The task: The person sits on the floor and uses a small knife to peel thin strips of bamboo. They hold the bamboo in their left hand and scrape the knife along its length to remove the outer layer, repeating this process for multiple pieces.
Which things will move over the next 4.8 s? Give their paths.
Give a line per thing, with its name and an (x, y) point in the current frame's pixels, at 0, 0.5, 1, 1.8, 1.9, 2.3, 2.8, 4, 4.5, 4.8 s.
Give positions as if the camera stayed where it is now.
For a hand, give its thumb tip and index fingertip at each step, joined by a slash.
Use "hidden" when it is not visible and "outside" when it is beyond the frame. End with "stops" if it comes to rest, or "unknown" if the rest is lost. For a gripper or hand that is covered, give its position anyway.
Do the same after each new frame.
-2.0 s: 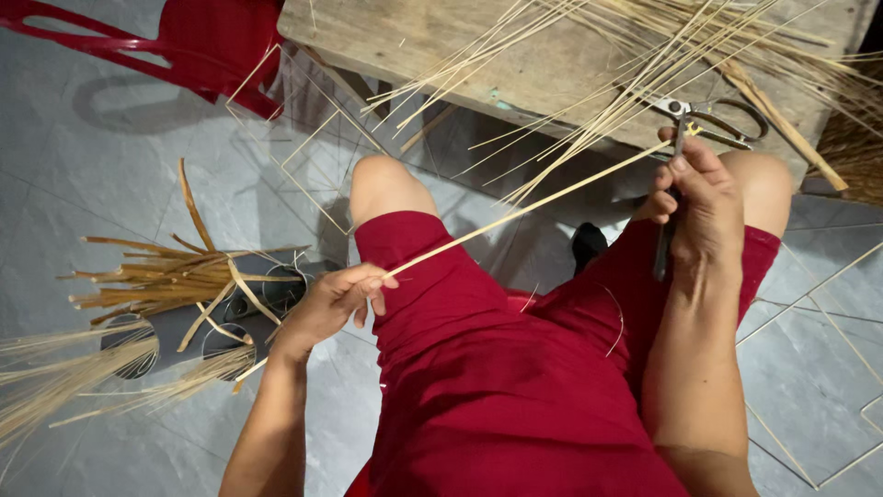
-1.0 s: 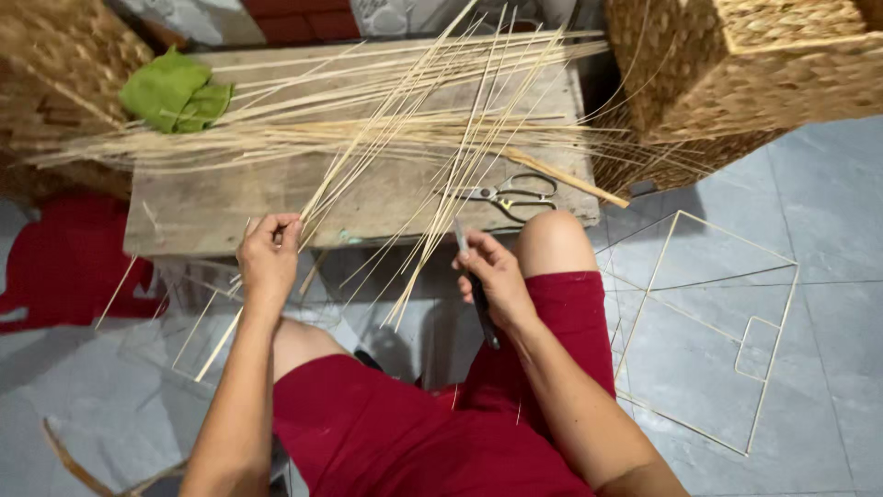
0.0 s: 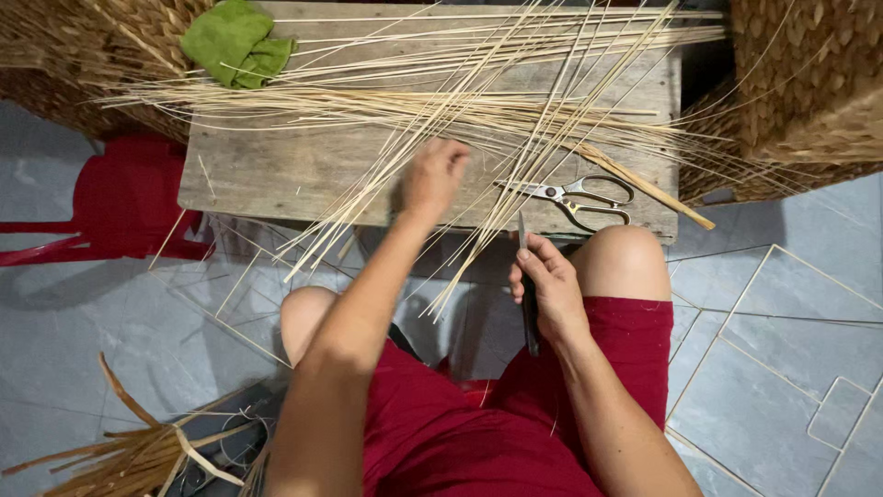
small knife with dark handle: (527, 283) (516, 284) (525, 287) (551, 295) (564, 288) (593, 285) (542, 309) (455, 356) (469, 329) (465, 337)
thin pale bamboo strip: (537, 131) (538, 130) (489, 147) (532, 202) (515, 257) (484, 324) (407, 347) (404, 341) (395, 371) (411, 350)
left hand: (466, 162)/(464, 158) (502, 169)/(492, 171) (482, 153)/(481, 143) (495, 206)/(497, 201) (497, 252)/(497, 250) (411, 337)/(416, 334) (385, 361)/(387, 351) (396, 368)/(401, 359) (371, 392)/(377, 389) (391, 381)/(400, 371)
right hand: (521, 252)/(513, 241) (508, 250)/(497, 242) (516, 257)/(506, 245) (548, 248)/(542, 226) (566, 240)/(562, 221) (609, 233)/(598, 232) (569, 256)/(534, 240) (437, 347)/(420, 325) (457, 322)/(443, 298) (449, 332)/(434, 309)

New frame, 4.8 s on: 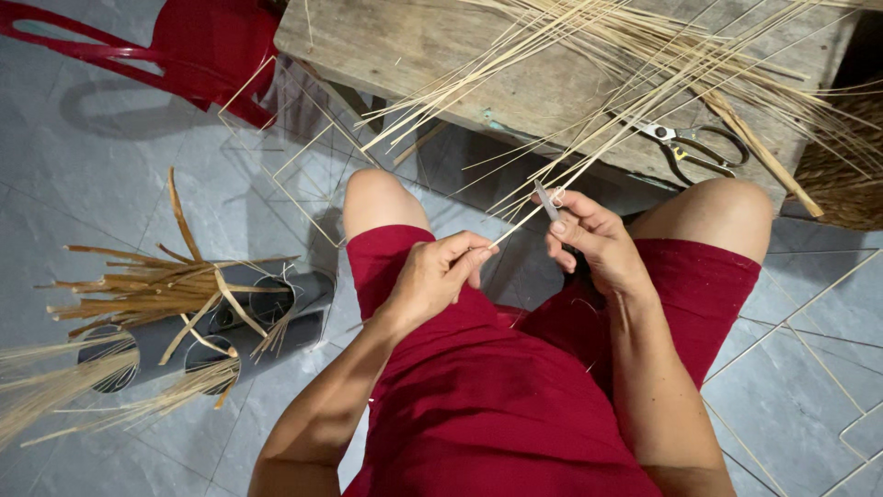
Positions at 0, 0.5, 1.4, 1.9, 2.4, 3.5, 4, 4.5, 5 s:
small knife with dark handle: (567, 235) (615, 214) (608, 255) (578, 276) (570, 252) (648, 221) (597, 248) (604, 242) (542, 262)
thin pale bamboo strip: (559, 192) (480, 257) (414, 213) (521, 176) (565, 191) (440, 280) (432, 214) (552, 207) (536, 205)
left hand: (484, 256)/(491, 251) (429, 288)/(440, 283) (355, 279)/(370, 273) (470, 237)/(477, 230) (516, 238)/(514, 233) (392, 309)/(396, 310) (407, 249)/(416, 241) (496, 245)/(501, 238) (477, 251)/(482, 251)
right hand: (554, 223)/(540, 202) (612, 201)/(599, 179) (605, 240)/(587, 198) (566, 273)/(543, 235) (563, 249)/(543, 206) (648, 196)/(637, 166) (588, 221)/(574, 180) (596, 211)/(583, 179) (526, 252)/(509, 219)

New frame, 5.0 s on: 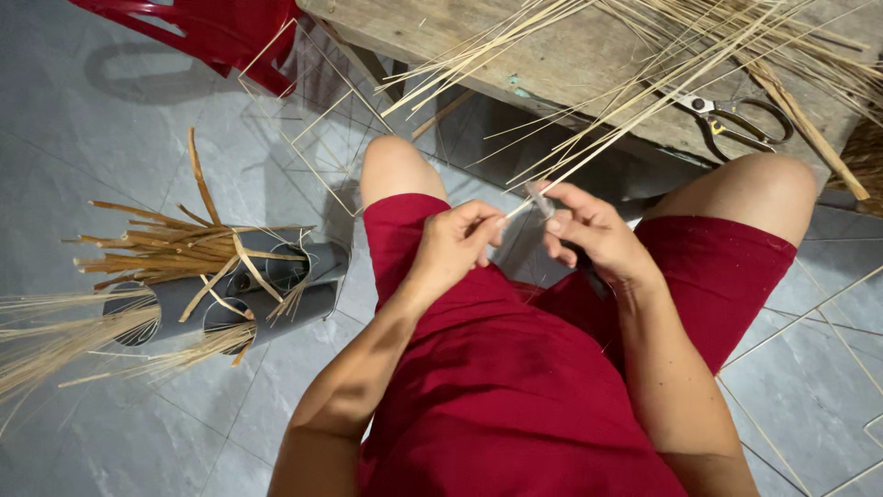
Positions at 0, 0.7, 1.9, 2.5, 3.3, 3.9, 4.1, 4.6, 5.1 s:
small knife with dark handle: (566, 235) (614, 213) (619, 210) (575, 238) (608, 208) (582, 221) (609, 207) (638, 203) (678, 193)
thin pale bamboo strip: (563, 175) (537, 205) (530, 204) (542, 180) (528, 205) (547, 190) (530, 206) (534, 202) (506, 207)
left hand: (498, 222)/(503, 222) (471, 242)/(474, 246) (465, 240)/(468, 238) (484, 231)/(486, 232) (462, 254)/(465, 258) (487, 241)/(490, 247) (460, 255)/(468, 260) (409, 279)/(417, 283) (331, 301)/(340, 297)
right hand: (550, 223)/(533, 190) (606, 190)/(590, 164) (611, 182)/(598, 156) (561, 225)/(543, 186) (600, 187)/(584, 161) (567, 207)/(549, 183) (599, 188)/(584, 161) (631, 175)/(622, 148) (680, 157)/(675, 128)

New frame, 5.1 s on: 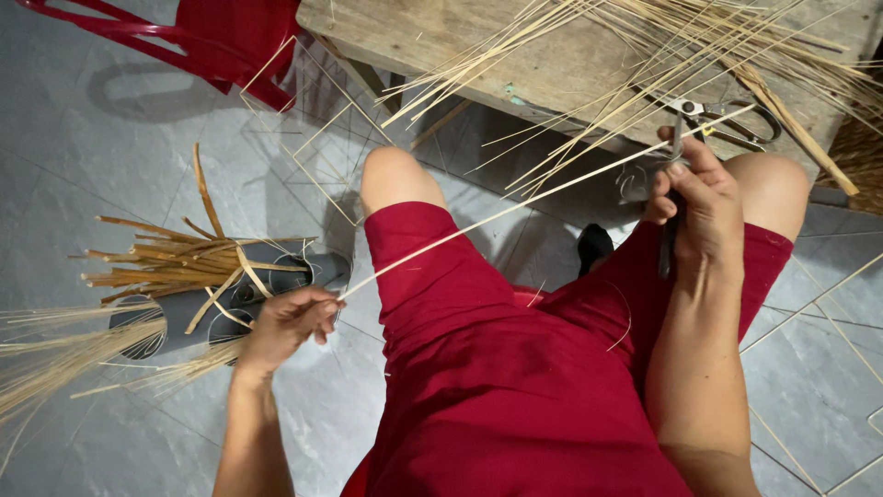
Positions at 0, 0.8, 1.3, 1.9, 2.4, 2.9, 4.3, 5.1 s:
small knife with dark handle: (672, 197) (620, 235) (602, 255) (630, 239) (648, 221) (657, 218) (594, 225) (628, 217)
thin pale bamboo strip: (504, 213) (386, 147) (336, 289) (462, 206) (531, 186) (553, 180) (552, 195) (488, 241)
left hand: (331, 307)/(340, 303) (424, 182)/(424, 168) (560, 199)/(562, 188) (601, 333)/(615, 303) (601, 400)/(636, 368) (548, 309)/(575, 278) (492, 239)/(500, 240) (426, 278)/(434, 278)
right hand: (673, 163)/(668, 135) (612, 208)/(597, 178) (593, 230)/(569, 195) (635, 208)/(618, 167) (655, 191)/(639, 148) (660, 193)/(646, 150) (582, 204)/(566, 181) (623, 186)/(610, 161)

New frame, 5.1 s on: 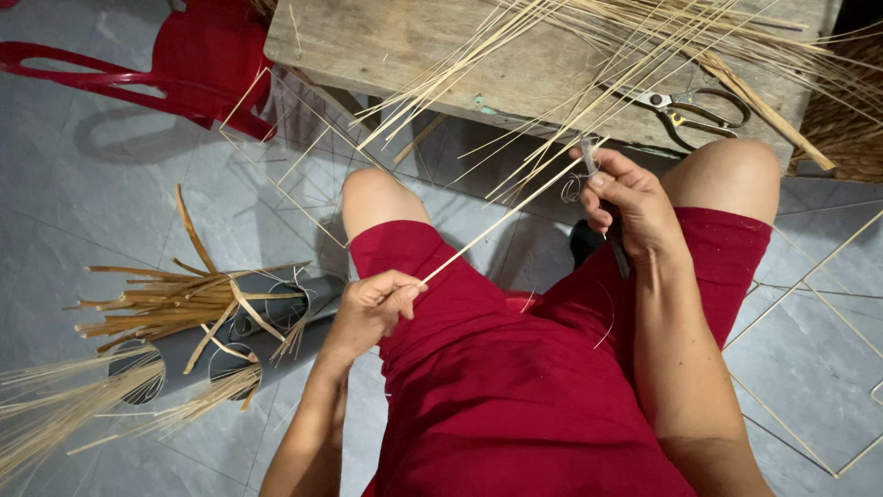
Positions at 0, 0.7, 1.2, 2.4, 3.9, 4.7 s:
small knife with dark handle: (604, 207) (565, 226) (548, 241) (625, 198) (565, 222) (598, 209)
thin pale bamboo strip: (469, 246) (461, 215) (510, 209) (423, 271) (488, 231) (431, 286)
left hand: (412, 289)/(421, 288) (446, 237)/(452, 234) (494, 229)/(499, 228) (406, 289)/(415, 287) (465, 256)/(472, 254) (416, 296)/(427, 295)
right hand: (596, 177)/(580, 154) (556, 217)/(533, 177) (531, 229)/(512, 203) (617, 167)/(608, 140) (549, 205)/(535, 179) (585, 180)/(572, 155)

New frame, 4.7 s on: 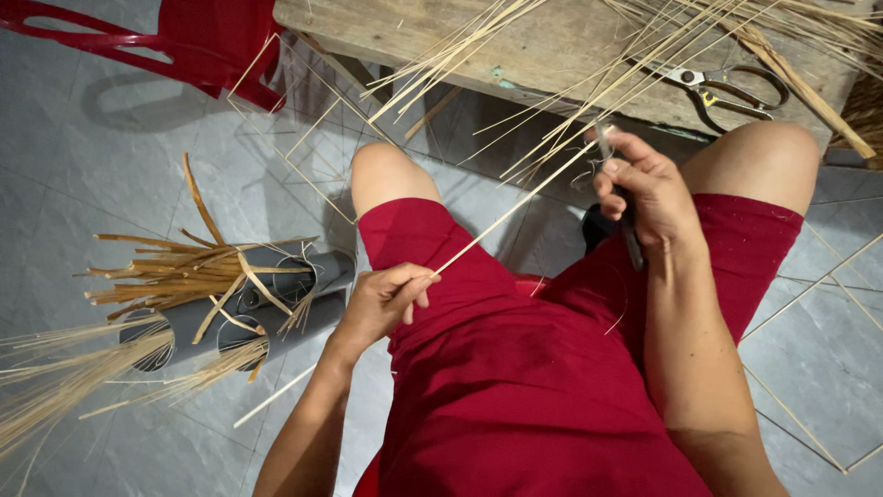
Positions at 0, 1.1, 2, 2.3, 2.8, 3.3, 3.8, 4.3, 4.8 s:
small knife with dark handle: (618, 196) (587, 213) (646, 189) (584, 219) (570, 222) (599, 201) (630, 195) (619, 201) (592, 203)
thin pale bamboo strip: (441, 269) (500, 229) (419, 268) (464, 222) (529, 202) (484, 237) (422, 259) (539, 186) (496, 40)
left hand: (427, 279)/(438, 279) (479, 243)/(491, 253) (406, 274)/(419, 283) (445, 242)/(460, 239) (514, 215)/(524, 223) (468, 250)/(476, 255) (411, 272)/(420, 277) (487, 227)/(497, 225) (498, 50)/(499, 35)
right hand: (606, 165)/(594, 139) (572, 191)/(550, 168) (641, 149)/(637, 107) (574, 209)/(547, 171) (559, 210)/(534, 180) (587, 178)/(569, 156) (626, 158)/(619, 122) (609, 168)/(594, 129) (577, 175)/(568, 146)

